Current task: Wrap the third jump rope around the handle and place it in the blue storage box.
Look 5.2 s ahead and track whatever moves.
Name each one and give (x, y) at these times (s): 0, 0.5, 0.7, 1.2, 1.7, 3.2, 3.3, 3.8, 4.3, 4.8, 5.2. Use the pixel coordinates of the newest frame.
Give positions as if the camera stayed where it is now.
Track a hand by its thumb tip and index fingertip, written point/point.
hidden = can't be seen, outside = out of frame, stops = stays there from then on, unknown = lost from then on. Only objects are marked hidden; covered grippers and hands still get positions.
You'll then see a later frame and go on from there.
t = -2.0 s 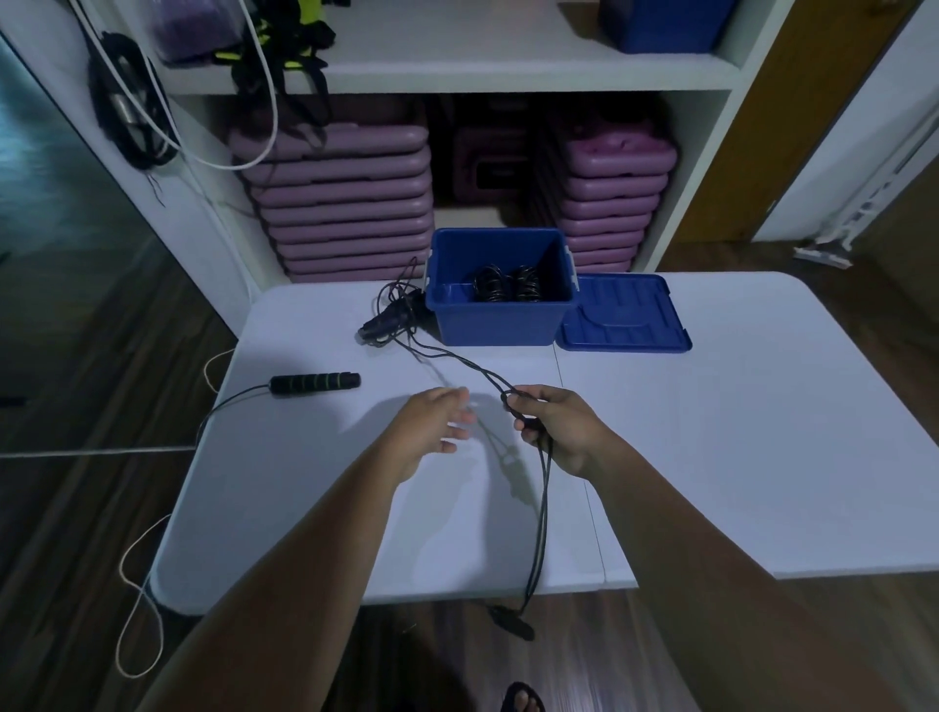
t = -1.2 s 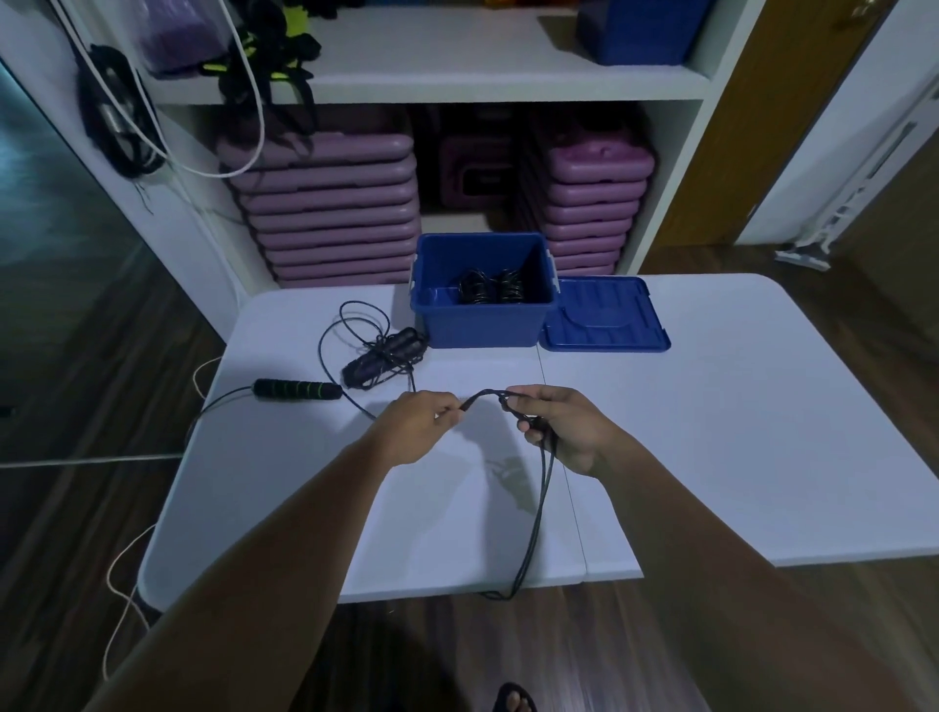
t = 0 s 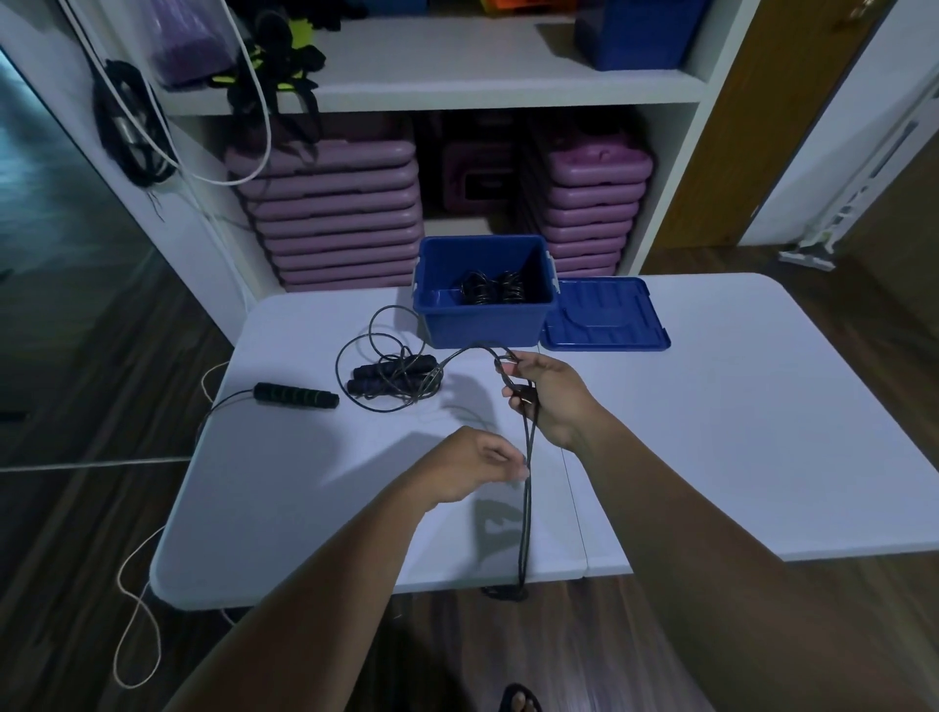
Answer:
black jump rope with green-striped handles: (528, 492) (478, 495) (442, 490) (414, 480) (430, 470) (468, 565) (482, 544) (479, 499) (459, 478) (463, 482) (456, 474)
left hand: (530, 473)/(526, 469) (501, 415)/(499, 425) (499, 369)/(504, 383) (491, 313)/(488, 323) (500, 291)/(492, 305) (445, 302)/(448, 307) (444, 285)/(449, 291) (416, 310)/(419, 310) (400, 359)/(394, 361) (411, 381)/(413, 388) (423, 466)/(420, 474)
right hand: (513, 371)/(501, 362) (524, 367)/(516, 365) (529, 346)/(517, 363) (502, 369)/(504, 372) (467, 396)/(483, 371) (528, 360)/(512, 366) (508, 372)/(502, 368) (501, 408)/(508, 378) (513, 439)/(524, 397) (455, 525)/(464, 527) (444, 498)/(449, 504)

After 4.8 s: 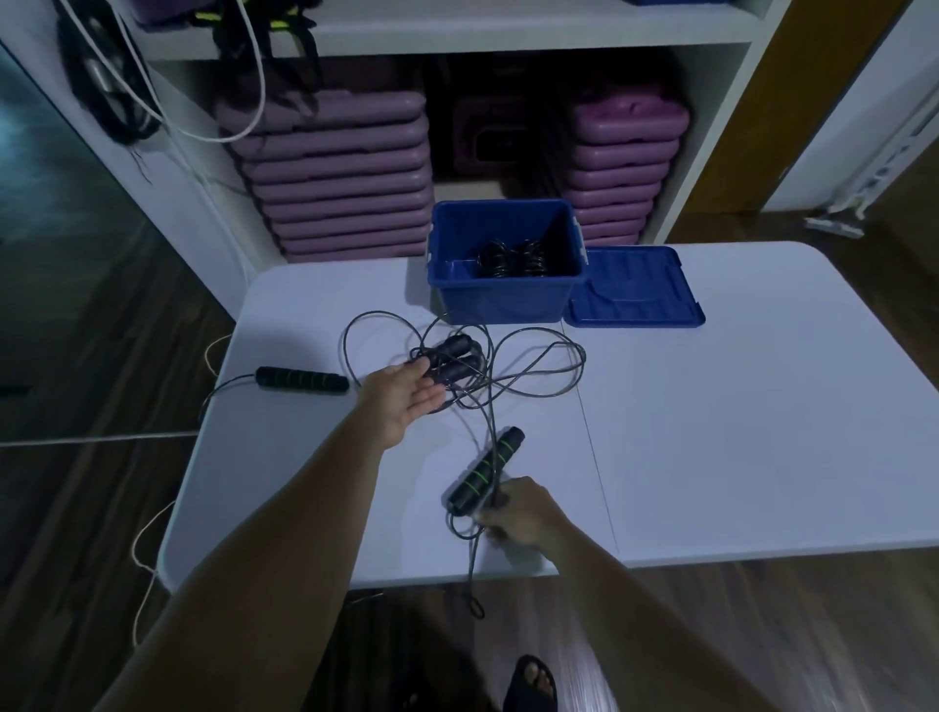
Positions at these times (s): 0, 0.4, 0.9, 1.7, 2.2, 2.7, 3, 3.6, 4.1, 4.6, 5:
black jump rope with green-striped handles: (486, 471) (481, 466) (463, 447) (454, 440) (491, 448) (485, 525) (482, 523) (455, 444) (510, 377) (470, 401) (457, 402)
left hand: (429, 363)/(431, 371) (443, 455)/(440, 462) (455, 473)/(451, 480) (469, 490)/(466, 478) (493, 502)/(487, 468) (467, 502)/(494, 481) (468, 470)/(471, 465) (437, 387)/(434, 373) (534, 318)/(545, 321) (503, 359)/(496, 369) (491, 372)/(487, 381)
right hand: (477, 517)/(486, 518) (467, 490)/(472, 496) (488, 483)/(486, 494) (504, 483)/(500, 468) (517, 458)/(502, 454) (518, 431)/(516, 435) (519, 431)/(517, 437) (546, 444)/(538, 444) (542, 474)/(539, 478) (565, 454)/(562, 461) (584, 396)/(583, 373)

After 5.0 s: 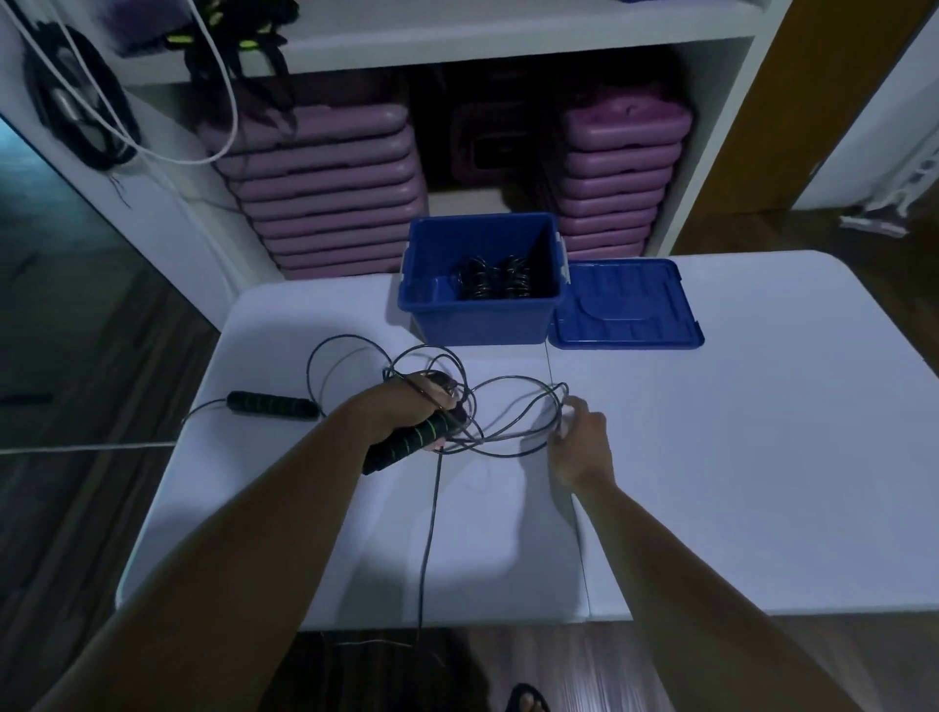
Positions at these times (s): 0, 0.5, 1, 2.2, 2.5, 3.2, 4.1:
black jump rope with green-striped handles: (415, 437) (358, 398) (405, 348) (521, 381) (523, 384) (476, 379) (495, 367)
left hand: (454, 404)/(452, 412) (407, 403)/(404, 416) (442, 316)/(453, 320) (505, 355)/(542, 308) (531, 373)/(547, 362) (470, 323)/(477, 338) (383, 367)/(404, 361)
right hand: (560, 428)/(562, 402) (551, 395)/(550, 403) (578, 381)/(572, 388) (584, 399)/(572, 399) (581, 391)/(567, 391) (561, 342)/(505, 361) (525, 298)/(516, 299)

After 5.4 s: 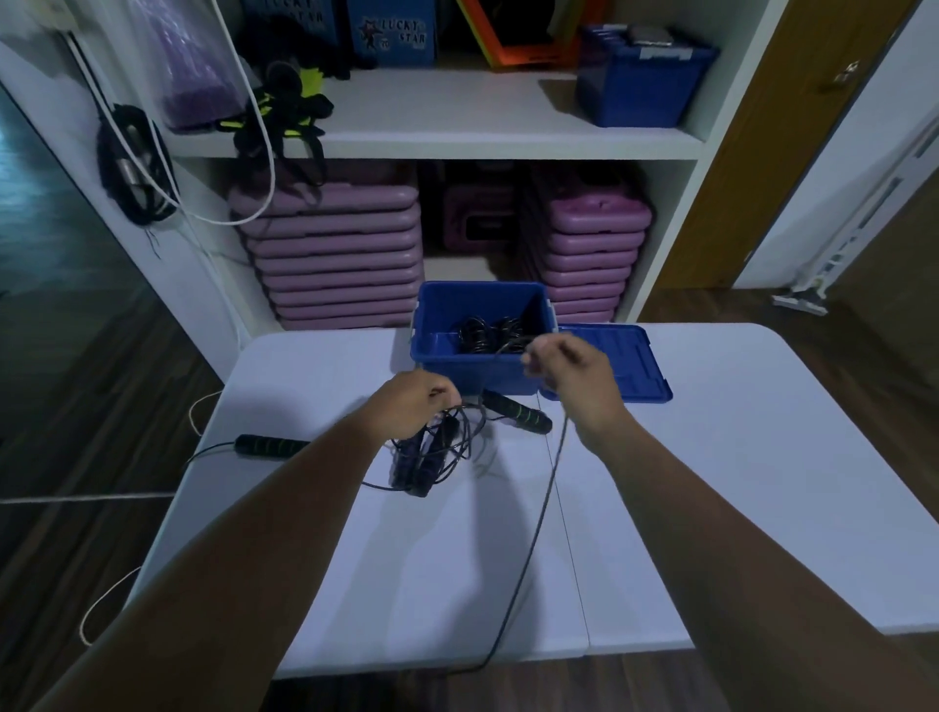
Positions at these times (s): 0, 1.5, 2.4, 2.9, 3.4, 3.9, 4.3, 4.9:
black jump rope with green-striped handles: (515, 411) (526, 449) (567, 476) (578, 403) (571, 377) (673, 403) (615, 502) (615, 523)
black jump rope with purple-striped handles: (424, 451) (433, 430) (483, 440) (495, 434) (505, 429) (487, 443) stops
left hand: (455, 395)/(458, 403) (390, 359)/(377, 348) (482, 451)/(495, 447) (496, 474)/(526, 474) (514, 462)/(513, 470) (392, 399)/(391, 403) (394, 404)/(392, 411) (417, 407)/(407, 418)
right hand: (537, 343)/(529, 354) (716, 400)/(710, 385) (579, 448)/(587, 484) (562, 385)/(579, 429) (575, 347)/(585, 391) (673, 354)/(664, 384) (602, 460)/(603, 468) (605, 507)/(580, 464)

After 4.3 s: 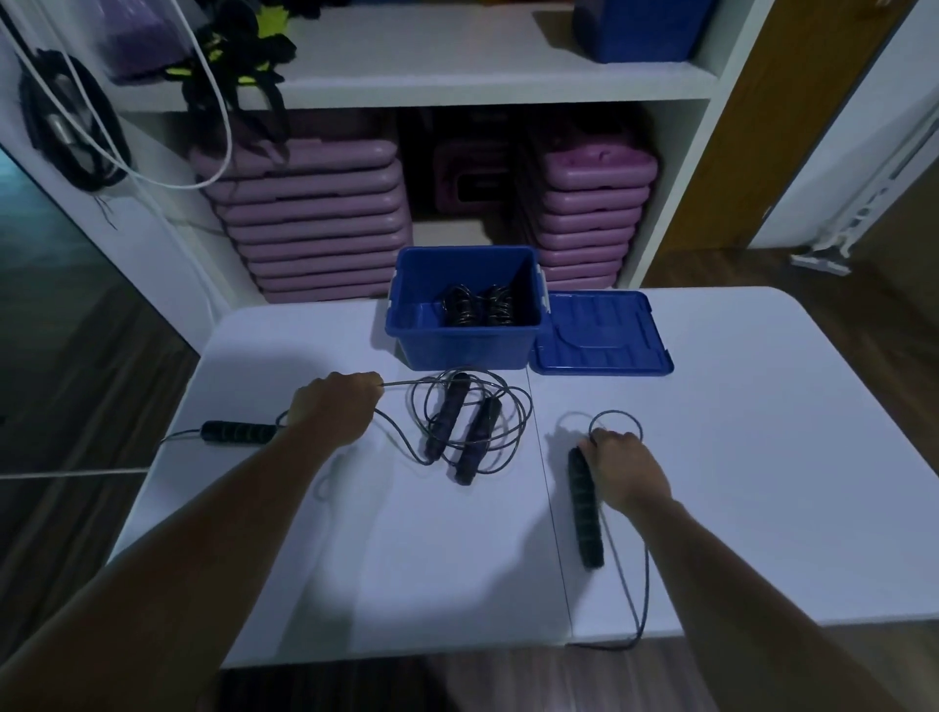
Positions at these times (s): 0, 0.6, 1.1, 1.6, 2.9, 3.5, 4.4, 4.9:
black jump rope with green-striped handles: (585, 506) (578, 525) (572, 444) (577, 445) (599, 484) stops
left hand: (362, 384)/(362, 392) (387, 387)/(379, 399) (377, 384)/(375, 392) (388, 389)/(384, 395) (421, 416)/(422, 428) (429, 417)/(436, 418) (481, 459)/(443, 425) (443, 459)/(427, 414)
right hand: (591, 441)/(593, 449) (595, 489)/(568, 445) (599, 464)/(620, 458) (608, 469)/(626, 458) (548, 433)/(547, 429) (523, 418)/(517, 447) (505, 464)/(491, 455) (513, 426)/(545, 411)

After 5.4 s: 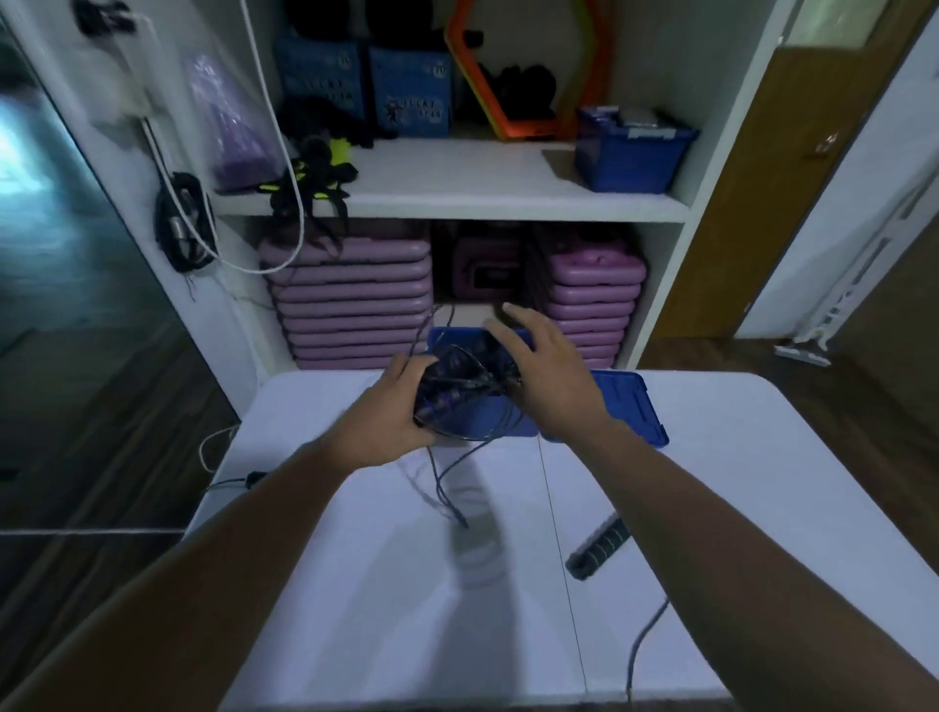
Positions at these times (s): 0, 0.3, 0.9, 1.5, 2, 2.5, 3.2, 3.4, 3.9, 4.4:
black jump rope with purple-striped handles: (464, 385) (435, 359) (508, 236) (451, 302) (458, 280) (467, 170) (444, 235) (435, 207) (391, 157) (275, 86)
left hand: (442, 434)/(440, 362) (425, 424)/(416, 341) (329, 447)/(366, 375) (433, 333)/(435, 273) (369, 296)/(387, 289) (401, 226)/(383, 148) (400, 266)/(397, 218) (375, 249)/(375, 211) (349, 221)/(345, 197) (328, 84)/(366, 96)
right hand: (508, 387)/(492, 323) (483, 359)/(466, 304) (531, 311)/(557, 269) (495, 358)/(478, 292) (510, 336)/(498, 266) (507, 275)/(506, 217) (471, 297)/(457, 214) (460, 254)/(461, 185) (486, 154)/(494, 180) (446, 267)/(433, 305)

